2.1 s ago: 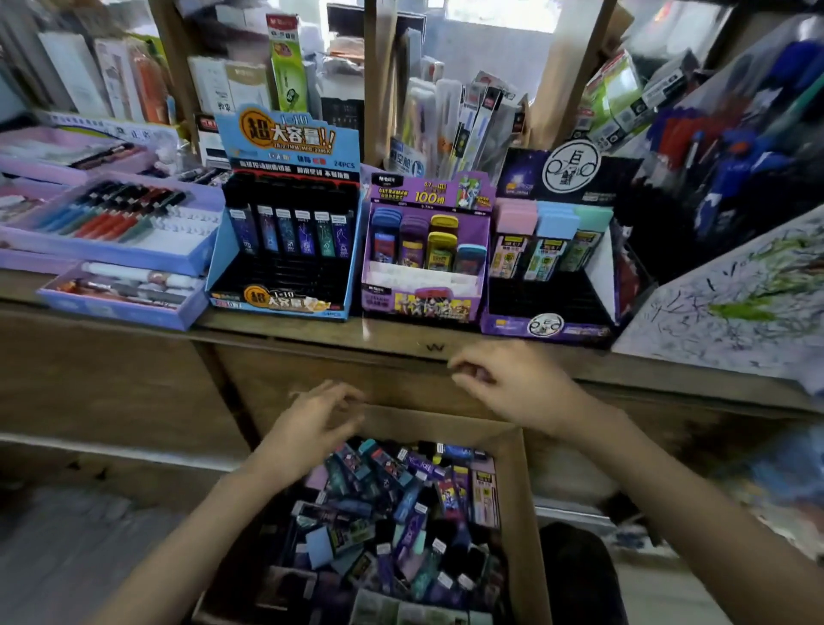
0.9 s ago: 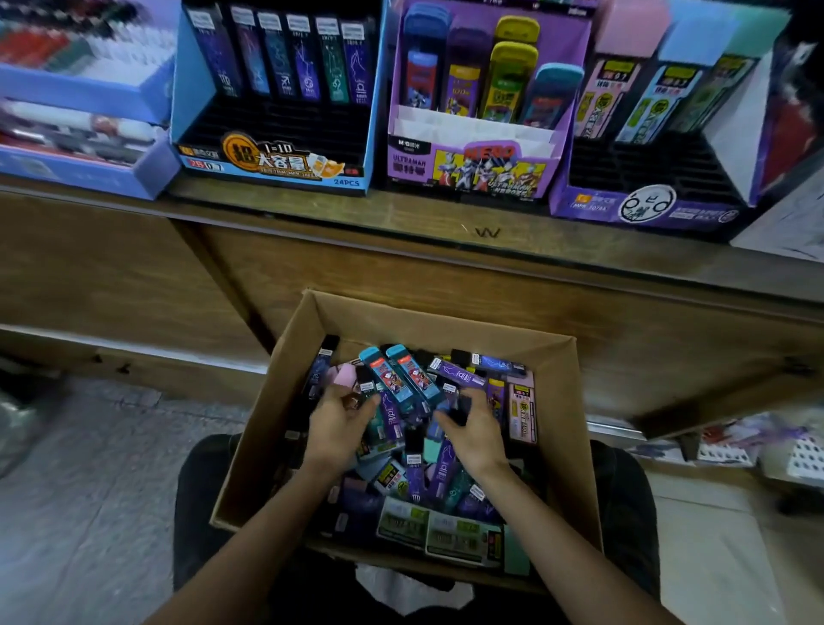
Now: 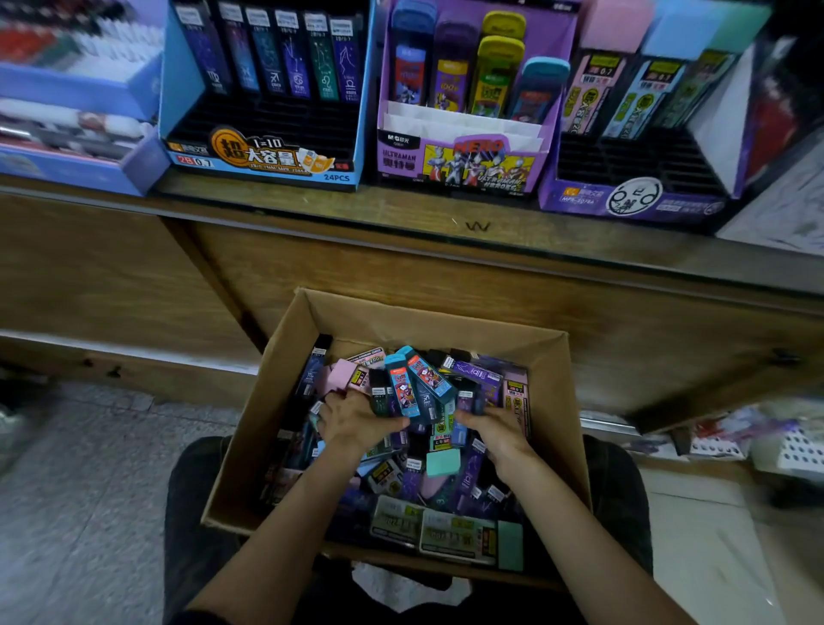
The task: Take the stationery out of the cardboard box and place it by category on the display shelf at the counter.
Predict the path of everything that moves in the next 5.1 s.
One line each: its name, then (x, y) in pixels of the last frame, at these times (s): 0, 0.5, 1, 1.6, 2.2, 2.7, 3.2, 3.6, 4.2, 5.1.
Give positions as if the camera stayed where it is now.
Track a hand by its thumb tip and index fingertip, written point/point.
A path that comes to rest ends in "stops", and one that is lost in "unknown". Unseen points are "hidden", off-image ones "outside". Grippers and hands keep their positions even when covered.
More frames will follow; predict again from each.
purple lead tube with black cap: (470, 466) (505, 495) (479, 484) (439, 483) (416, 494) (390, 461) (430, 442) (501, 332) outside (224, 21)
light blue and pink lead tube with black cap: hidden (487, 423) (487, 411) (453, 397) (430, 403) (390, 398) (386, 387) (409, 321) (339, 139) (105, 141)
blue Ultraman lead case: hidden (484, 449) (474, 431) (456, 426) (437, 420) (401, 417) (395, 411) (421, 345) (359, 179) (138, 173)
teal Ultraman lead case: (402, 387) (419, 402) (443, 414) (470, 464) (428, 463) (369, 454) (358, 436) (392, 337) outside hidden
dark green lead tube with black cap: hidden hidden (396, 397) (413, 402) (386, 401) (377, 377) (366, 349) (355, 322) (248, 268) (21, 154)
left hand: (408, 416)/(360, 400) (424, 410)/(383, 415) (420, 415)/(423, 401) (453, 421)/(449, 399) (425, 417)/(422, 403) (392, 413)/(389, 393) (386, 405)/(384, 384) (409, 348)/(401, 321) (347, 177)/(337, 157) (109, 173)/(118, 161)
right hand: (452, 415)/(454, 414) (479, 425)/(475, 415) (478, 410)/(469, 401) (440, 407)/(441, 382) (443, 434)/(446, 410) (421, 461)/(423, 419) (446, 421)/(452, 422) (526, 270)/(521, 278) outside outside

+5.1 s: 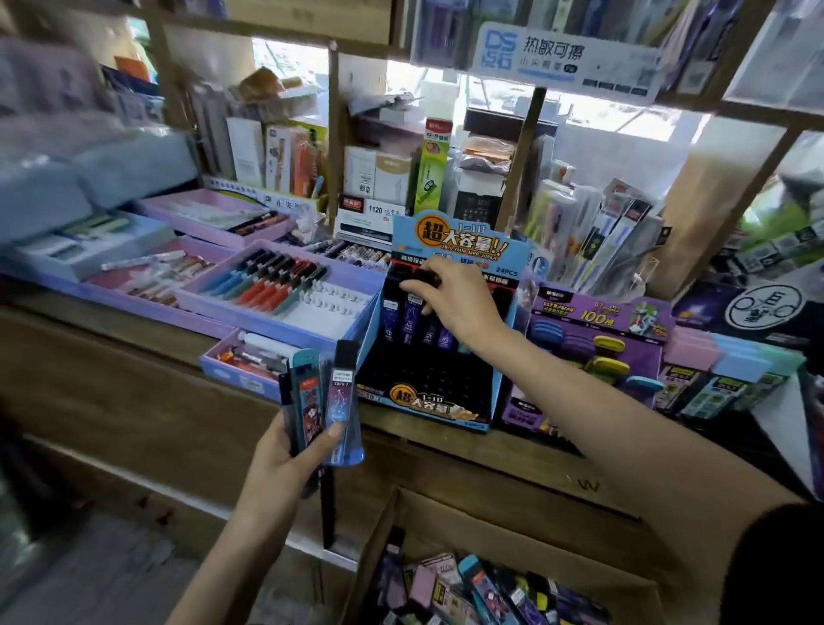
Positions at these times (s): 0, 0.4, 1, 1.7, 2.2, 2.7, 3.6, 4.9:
light blue and pink lead tube with black cap: (339, 401) (341, 402) (401, 407) (463, 320) (427, 325) stops
blue Ultraman lead case: (352, 423) (355, 421) (389, 419) (372, 405) (347, 411) (351, 415) (510, 391) (584, 345)
teal Ultraman lead case: (308, 402) (310, 402) (364, 407) (351, 396) (323, 399) (329, 400) (430, 408) (517, 435)
dark green lead tube with black cap: (287, 406) (289, 408) (344, 412) (328, 401) (300, 402) (304, 406) (399, 417) (490, 422)
left hand: (340, 426)/(336, 409) (341, 429)/(336, 411) (401, 428)/(391, 411) (372, 402)/(373, 408) (340, 407)/(348, 412) (345, 411)/(353, 412) (442, 409)/(445, 408) (538, 438)/(529, 426)
right hand: (401, 282)/(415, 279) (409, 297)/(411, 297) (394, 392)/(395, 389) (467, 305)/(473, 304) (427, 307)/(433, 304) (428, 321)/(435, 321) (509, 371)/(498, 374) (619, 324)/(607, 304)

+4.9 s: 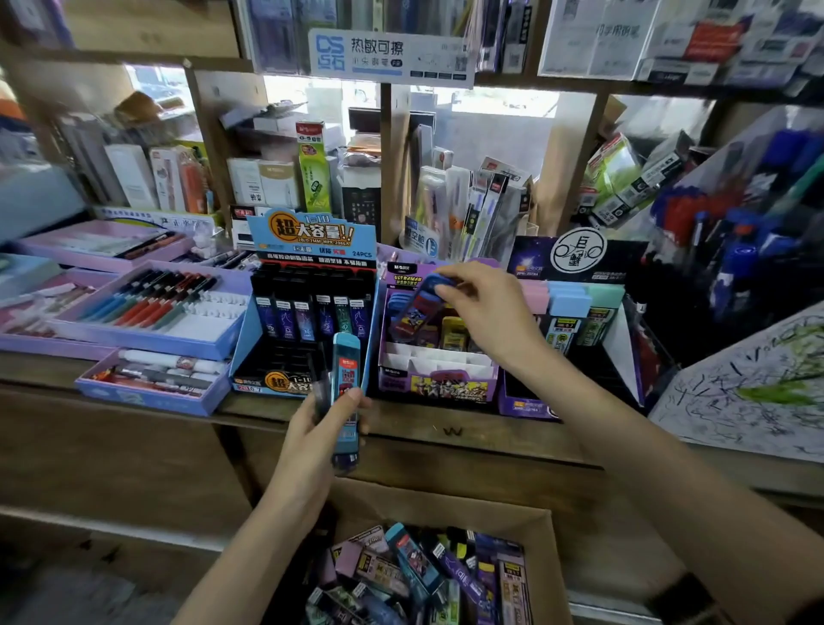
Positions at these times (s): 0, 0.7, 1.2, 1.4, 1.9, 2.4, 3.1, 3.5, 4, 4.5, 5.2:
blue Ultraman lead case: (421, 308) (397, 332) stops
teal Ultraman lead case: (345, 393) (336, 400) (412, 390) (474, 366) (488, 316) (480, 331) stops
purple lead tube with black cap: hidden (315, 404) (378, 409) (404, 407) (397, 413) (395, 409) (406, 362) (332, 301) (323, 318) stops
dark green lead tube with black cap: (319, 387) (301, 399) (365, 391) (391, 383) (388, 385) (377, 402) (334, 403) (226, 416) (217, 421) (259, 390) (343, 306)
left hand: (360, 392)/(363, 385) (338, 399)/(349, 391) (386, 383)/(411, 384) (415, 385)/(430, 389) (414, 386)/(415, 401) (398, 393)/(412, 384) (337, 371)/(363, 378) (228, 385)/(244, 395) (213, 388)/(229, 400) (255, 361)/(263, 367) (310, 382)/(300, 354)
right hand: (439, 284)/(432, 269) (384, 307)/(388, 303) (434, 357)/(432, 352) (501, 337)/(504, 332) (503, 298)/(503, 290) (490, 311)/(493, 301) (430, 322)/(426, 323) (333, 270)/(336, 262) (322, 293)/(328, 285) (271, 308)/(275, 330) (340, 271)/(344, 265)

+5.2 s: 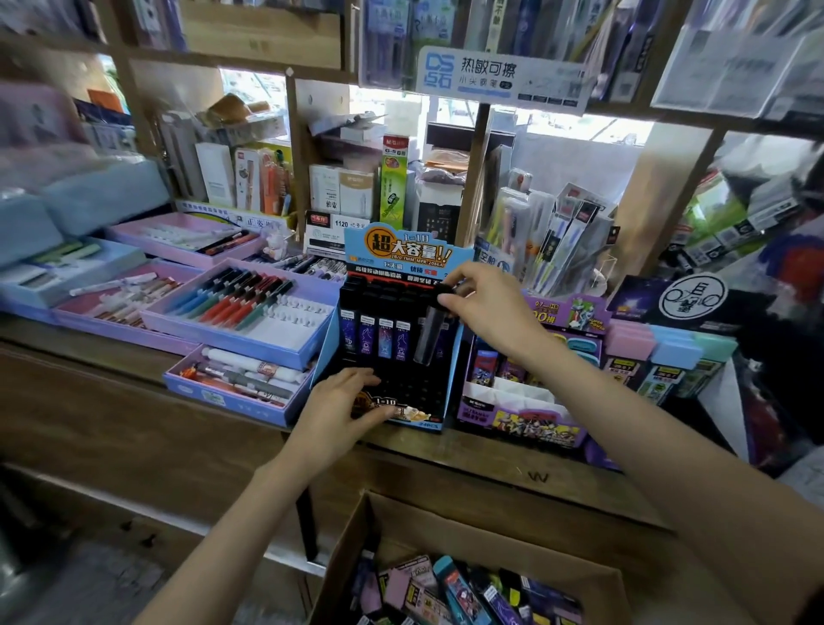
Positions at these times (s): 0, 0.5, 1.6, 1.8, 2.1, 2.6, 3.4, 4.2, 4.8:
dark green lead tube with black cap: (431, 329) (396, 331) (425, 342) stops
wide pink lead case: hidden hidden hidden hidden (418, 598) (418, 598) (418, 598) (415, 596) (399, 601)
navy constellation lead tube with black cap: hidden hidden (362, 570) (362, 570) (362, 570) (362, 570) (362, 570) (375, 573) (380, 563)
left hand: (392, 404)/(380, 372) (394, 342)/(406, 350) (391, 410)/(382, 375) (388, 408)/(383, 372) (384, 434)/(387, 416) outside/(409, 602) outside/(364, 607) (412, 573)/(394, 595) (394, 602)/(384, 588)
right hand: (438, 294)/(443, 288) (426, 285)/(423, 286) (428, 317)/(435, 304) (425, 310)/(426, 294) (459, 338)/(451, 322) outside outside/(497, 605) (477, 588)/(476, 589) (455, 623)/(463, 606)

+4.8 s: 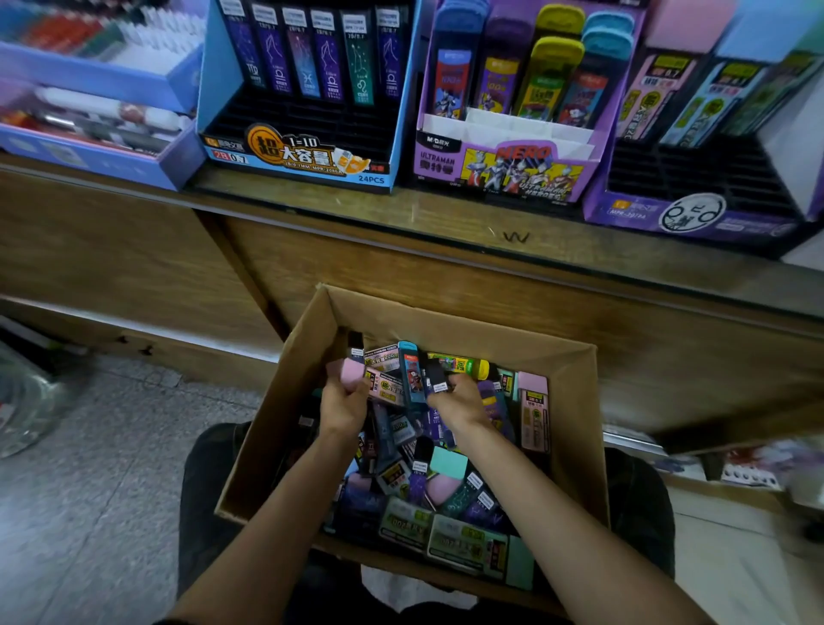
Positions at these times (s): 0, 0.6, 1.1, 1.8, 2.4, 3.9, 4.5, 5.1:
dark blue lead tube with black cap: (439, 387) (457, 389) (462, 391) (472, 367) (493, 337) (392, 36) (391, 57) (388, 51)
violet constellation lead tube with black cap: hidden (435, 375) (447, 384) (457, 355) (446, 355) (279, 197) (285, 195) (304, 196)
wide pink lead case: (373, 383) (406, 388) (414, 369) (411, 344) (384, 313) (166, 142) (174, 142) (193, 137)
light blue lead tube with black cap: hidden (385, 434) hidden hidden hidden (219, 219) (223, 220) (232, 230)
navy constellation lead tube with black cap: (355, 354) (396, 345) (413, 315) hidden hidden hidden hidden hidden
left hand: (366, 383)/(358, 373) (392, 379)/(393, 369) (409, 340)/(418, 343) (438, 347)/(445, 343) (437, 312)/(432, 314) (213, 122)/(234, 145) (225, 124)/(238, 137) (240, 115)/(260, 119)
right hand: (428, 397)/(436, 384) (436, 381)/(433, 373) (425, 382)/(434, 358) (435, 352)/(445, 329) (458, 315)/(457, 303) outside outside (234, 82)/(215, 65)

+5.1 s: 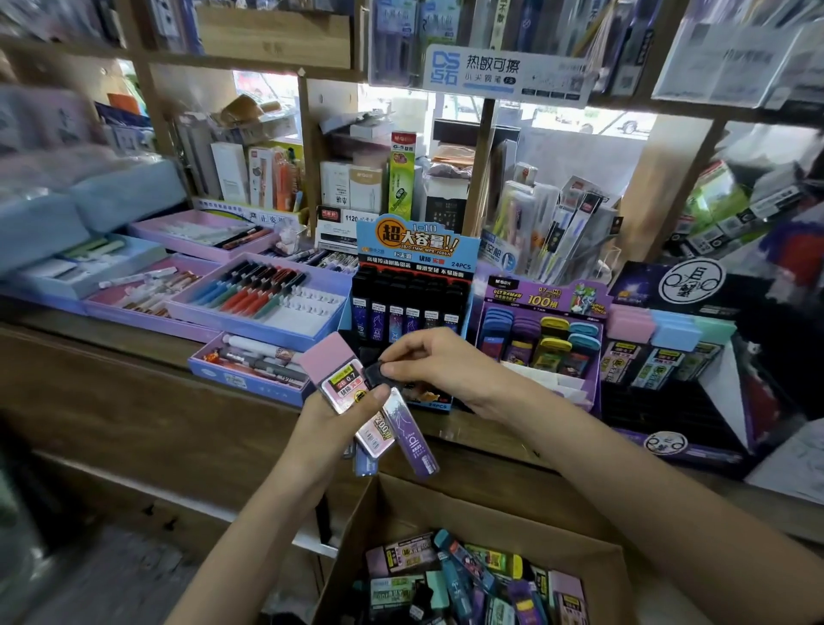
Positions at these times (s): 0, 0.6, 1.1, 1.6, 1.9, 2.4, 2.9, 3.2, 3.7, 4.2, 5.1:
violet constellation lead tube with black cap: (406, 428) (363, 304) (358, 319) (358, 318) (357, 317) (357, 317) (357, 317) (357, 317) (357, 317) (357, 317) hidden
wide pink lead case: (349, 394) (283, 394) (282, 400) (315, 404) (378, 403) (605, 359) (623, 352) (615, 360) (625, 360) stops
light blue lead tube with black cap: (366, 454) (296, 414) (291, 419) (305, 451) (361, 464) (486, 422) (507, 428) (505, 426) (520, 431) (478, 410) (373, 320)
navy constellation lead tube with black cap: hidden (278, 371) (274, 372) (347, 377) (392, 381) (470, 386) (492, 394) (490, 393) (502, 398) (456, 389) (300, 408)
left hand: (386, 391)/(386, 382) (307, 381)/(315, 386) (299, 386)/(309, 387) (336, 397)/(336, 397) (395, 404)/(400, 401) (497, 384)/(503, 387) (520, 392)/(521, 390) (519, 390)/(519, 391) (531, 390)/(533, 396) (476, 380)/(477, 384) (311, 390)/(316, 394)
right hand: (381, 369)/(376, 364) (372, 269)/(374, 268) (364, 288)/(365, 284) (315, 333)/(322, 330) (371, 360)/(367, 354) (632, 331)/(639, 322) (635, 341)/(645, 329) (634, 347)/(634, 344) (636, 342)/(658, 376) (498, 358)/(497, 356) (379, 289)/(384, 279)

